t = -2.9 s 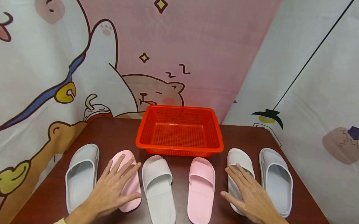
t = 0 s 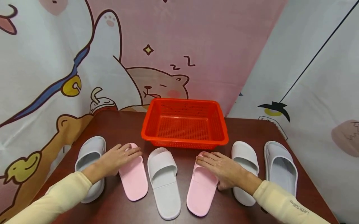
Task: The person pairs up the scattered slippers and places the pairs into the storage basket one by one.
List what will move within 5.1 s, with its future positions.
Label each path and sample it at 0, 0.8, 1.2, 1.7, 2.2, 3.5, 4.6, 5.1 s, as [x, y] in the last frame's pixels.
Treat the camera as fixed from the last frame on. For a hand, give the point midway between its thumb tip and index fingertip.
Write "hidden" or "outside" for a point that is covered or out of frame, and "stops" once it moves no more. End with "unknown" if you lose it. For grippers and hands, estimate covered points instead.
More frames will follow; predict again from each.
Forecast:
pink slipper: [133, 173] [139, 172] [148, 171] [152, 171] [155, 172] [158, 174] [164, 177] [167, 177]
pink slipper: [203, 184] [202, 182] [200, 182] [198, 177] [195, 175] [190, 173] stops
left hand: [133, 160] [136, 163] [141, 165] [146, 169] [150, 171] [163, 174] [172, 177] [175, 178]
right hand: [212, 174] [216, 177] [215, 178] [213, 175] [211, 173] [203, 172] [198, 174] [195, 174]

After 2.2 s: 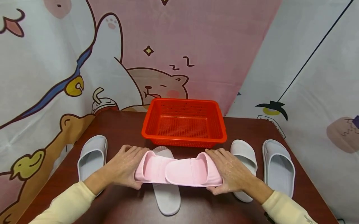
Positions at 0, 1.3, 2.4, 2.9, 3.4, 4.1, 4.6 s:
pink slipper: [155, 169] [158, 170] [164, 173] [167, 174] [169, 175] [172, 176] [174, 177]
left hand: [151, 167] [163, 171] [171, 174] [175, 174] [177, 175] [181, 176] [182, 177]
right hand: [209, 169] [202, 169] [196, 170] [194, 170] [194, 171] [192, 172] [191, 173]

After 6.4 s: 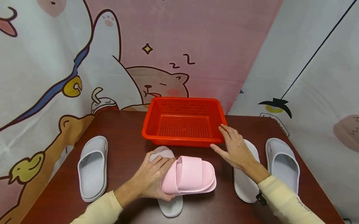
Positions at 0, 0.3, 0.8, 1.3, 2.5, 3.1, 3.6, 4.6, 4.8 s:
pink slipper: [171, 178] [169, 177] [168, 176] [166, 171] [160, 132] [166, 123] [173, 121] [182, 128] [183, 129]
pink slipper: [193, 174] [192, 173] [190, 172] [189, 165] [180, 128] [184, 118] [189, 116] [197, 126] [197, 128]
left hand: [179, 178] [178, 178] [176, 177] [174, 171] [168, 132] [172, 123] [179, 121] [187, 127] [187, 129]
right hand: [219, 137] [222, 133] [225, 131] stops

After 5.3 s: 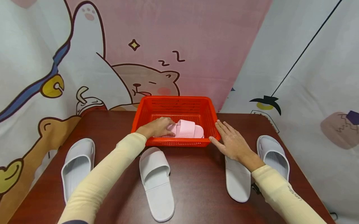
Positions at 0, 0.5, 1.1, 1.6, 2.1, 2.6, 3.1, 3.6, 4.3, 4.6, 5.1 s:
white ribbed slipper: [238, 172] [238, 172] [238, 172] [238, 172] [238, 172] [238, 172] [238, 172] [240, 170] [233, 172] [232, 172] [228, 171]
left hand: [179, 130] [173, 122] [169, 127] [167, 130] [164, 146] [157, 169] [156, 171] [156, 169] [156, 167] stops

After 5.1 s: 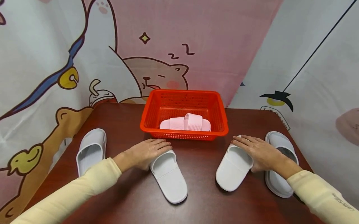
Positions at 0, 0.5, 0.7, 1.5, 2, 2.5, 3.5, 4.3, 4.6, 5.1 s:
white ribbed slipper: [167, 174] [170, 170] [171, 169] [173, 165] [169, 161] [169, 162] [173, 163] [176, 166] [177, 167] [179, 167]
white ribbed slipper: [235, 166] [226, 166] [223, 165] [211, 164] [201, 162] [197, 162] [195, 162] [195, 165] stops
left hand: [164, 157] [163, 160] [162, 161] [166, 163] [169, 161] [173, 162] [178, 163] [181, 167] [183, 167] [184, 167]
right hand: [244, 157] [240, 159] [238, 160] [230, 162] [220, 160] [214, 161] [205, 161] [201, 164] [198, 165] [196, 165]

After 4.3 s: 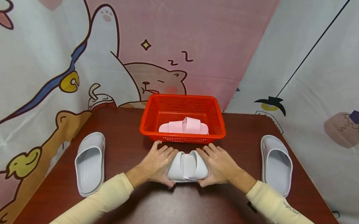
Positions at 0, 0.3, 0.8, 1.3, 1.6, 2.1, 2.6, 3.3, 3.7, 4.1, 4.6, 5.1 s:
white ribbed slipper: [176, 167] [177, 169] [179, 169] [177, 167] [176, 165] [174, 166] [171, 168] [169, 163] [168, 154] [169, 141] [167, 127] [167, 116]
white ribbed slipper: [195, 166] [194, 166] [193, 166] [194, 164] [194, 162] [196, 163] [195, 164] [193, 160] [194, 149] [195, 135] [191, 119] [188, 109]
left hand: [180, 168] [182, 169] [184, 169] [183, 167] [182, 165] [180, 167] [178, 168] [176, 163] [176, 153] [176, 141] [174, 126] [174, 115]
right hand: [200, 166] [197, 166] [195, 167] [196, 163] [197, 160] [208, 142] [220, 129] unknown

